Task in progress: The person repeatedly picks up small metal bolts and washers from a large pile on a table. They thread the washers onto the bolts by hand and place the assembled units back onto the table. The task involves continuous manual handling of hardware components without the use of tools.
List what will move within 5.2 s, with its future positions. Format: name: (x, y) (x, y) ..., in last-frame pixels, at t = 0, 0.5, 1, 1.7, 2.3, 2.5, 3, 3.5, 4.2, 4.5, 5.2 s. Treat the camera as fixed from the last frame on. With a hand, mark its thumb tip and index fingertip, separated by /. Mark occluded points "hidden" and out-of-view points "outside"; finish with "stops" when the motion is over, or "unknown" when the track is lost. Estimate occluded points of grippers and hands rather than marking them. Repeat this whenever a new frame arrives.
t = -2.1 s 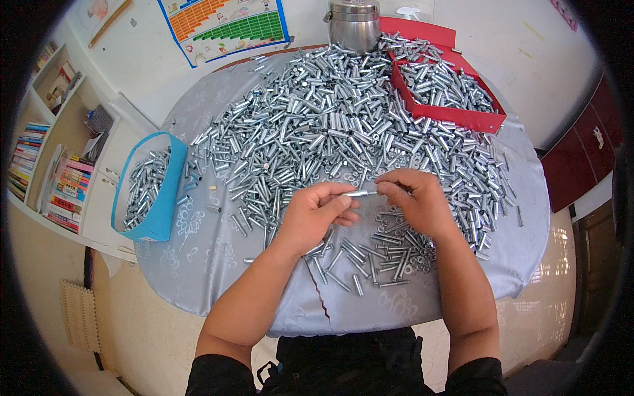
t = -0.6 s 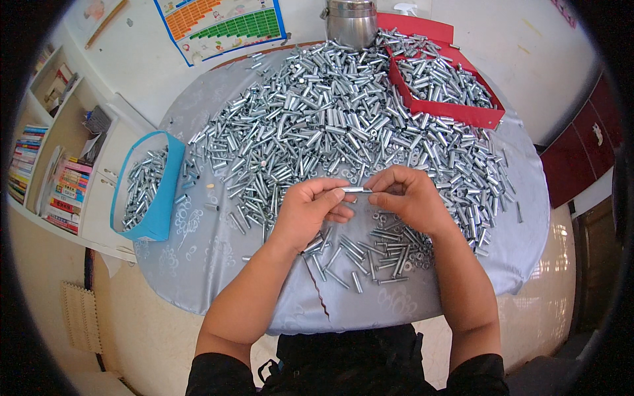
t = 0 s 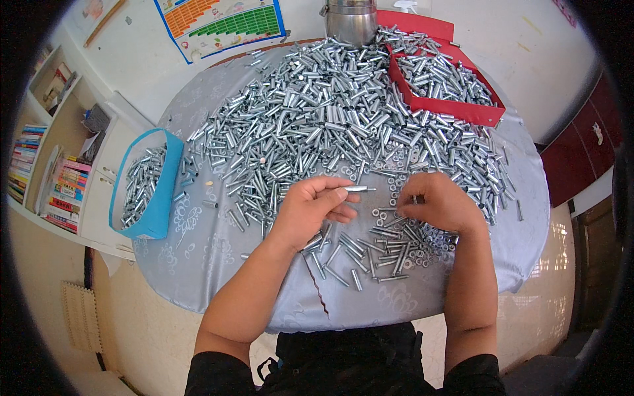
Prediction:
right hand: (405, 212)/(405, 206) (405, 225)/(403, 217) (398, 225)/(397, 217) (374, 193)/(377, 186) (385, 213)/(375, 208) (387, 215)/(383, 210) (377, 188)/(376, 179) (372, 196)/(373, 183) (373, 192)/(369, 179) (376, 190)/(372, 175) (383, 170)/(377, 181)

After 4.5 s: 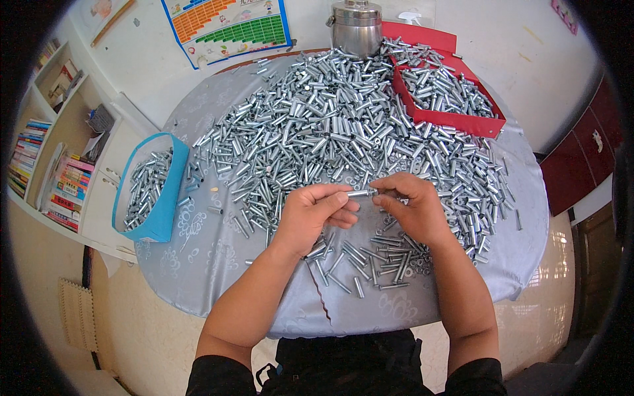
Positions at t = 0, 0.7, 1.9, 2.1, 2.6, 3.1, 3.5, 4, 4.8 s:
silver sleeved bolt: (358, 193) (359, 194) (360, 197) (359, 196) (358, 194) (360, 196) (360, 196) (428, 121) hidden
left hand: (342, 195)/(351, 190) (343, 196)/(352, 189) (344, 197)/(353, 190) (343, 197)/(352, 190) (343, 197)/(351, 190) (346, 199)/(354, 191) (346, 199)/(354, 189) (317, 180)/(322, 169) (305, 175)/(309, 171)
right hand: (379, 201)/(376, 186) (387, 181)/(380, 191) (377, 206)/(378, 198) (376, 203)/(379, 201) (374, 204)/(376, 200) (376, 202)/(377, 198) (377, 196)/(374, 191) (434, 148)/(420, 145) (417, 159)/(408, 163)

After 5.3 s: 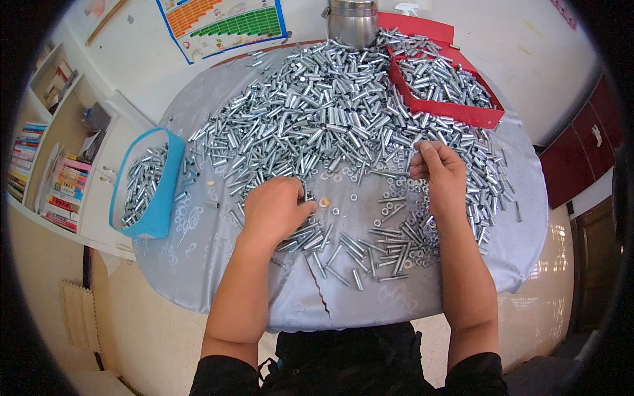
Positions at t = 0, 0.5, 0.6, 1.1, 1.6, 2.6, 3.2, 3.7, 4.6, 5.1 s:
silver sleeved bolt: hidden hidden hidden (335, 187) (350, 189) (342, 178) (348, 181) (349, 183) (354, 184) (347, 179)
left hand: (310, 206)/(296, 201) (314, 190)/(308, 185) (317, 186)/(311, 181) (333, 194)/(337, 183) (334, 197)/(341, 189) (336, 186)/(339, 176) (336, 185)/(339, 177) (338, 186)/(341, 179) (341, 189)/(346, 179) (337, 186)/(343, 176)
right hand: (425, 145)/(415, 149) (448, 137)/(438, 140) (447, 138)/(438, 141) (420, 171)/(419, 161) (382, 191)/(380, 180) (399, 161)/(399, 174) (416, 185)/(413, 178) (417, 189)/(414, 182) (374, 189)/(372, 181) (401, 170)/(400, 166)

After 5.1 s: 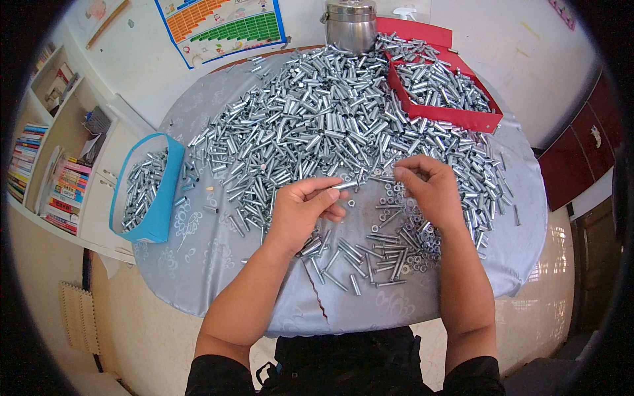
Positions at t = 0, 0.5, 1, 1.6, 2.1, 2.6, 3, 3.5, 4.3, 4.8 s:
right hand: (398, 176)/(397, 172) (400, 194)/(397, 190) (395, 192)/(395, 187) (391, 196)/(389, 189) (374, 190)/(373, 186) (374, 194)/(372, 189) (384, 203)/(383, 199) (374, 190)/(375, 183) (374, 187)/(373, 196) (372, 186)/(372, 196)

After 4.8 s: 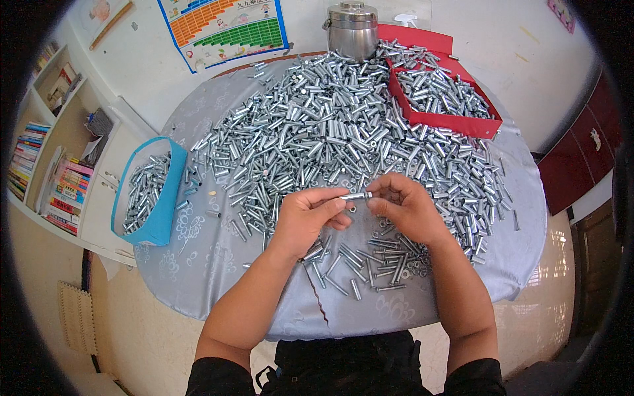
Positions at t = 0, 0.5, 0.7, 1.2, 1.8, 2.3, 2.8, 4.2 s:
left hand: (342, 202)/(347, 192) (342, 202)/(347, 192) (342, 202)/(348, 192) (342, 203)/(348, 193) (344, 206)/(349, 193) (339, 199)/(344, 192) (345, 204)/(349, 197) (344, 216)/(347, 208)
right hand: (373, 192)/(374, 202) (372, 200)/(370, 193) (373, 203)/(373, 199) (372, 203)/(373, 202) (373, 200)/(372, 202) (374, 198)/(370, 200) (373, 195)/(369, 197) (417, 159)/(407, 164)

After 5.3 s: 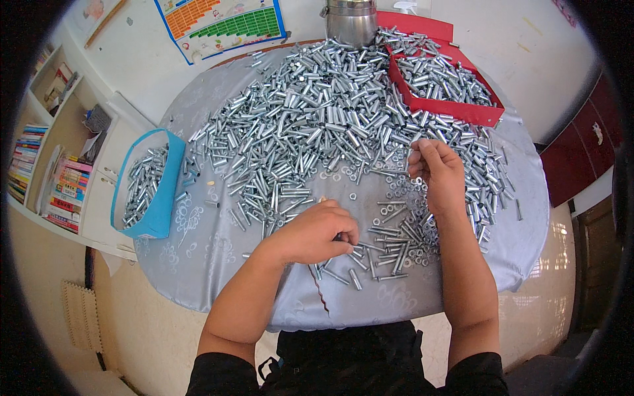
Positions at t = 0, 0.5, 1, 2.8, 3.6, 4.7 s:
silver sleeved bolt: hidden (351, 212) (340, 183) (356, 180) (353, 183) (356, 185)
left hand: (347, 251)/(351, 242) (351, 217)/(350, 211) (340, 193)/(343, 174) (340, 186)/(345, 176) (339, 186)/(344, 178) (342, 191)/(347, 182)
right hand: (424, 141)/(413, 148) (440, 137)/(431, 137) (404, 163)/(400, 152) (374, 184)/(373, 178) (406, 198)/(408, 198) (386, 185)/(388, 178)

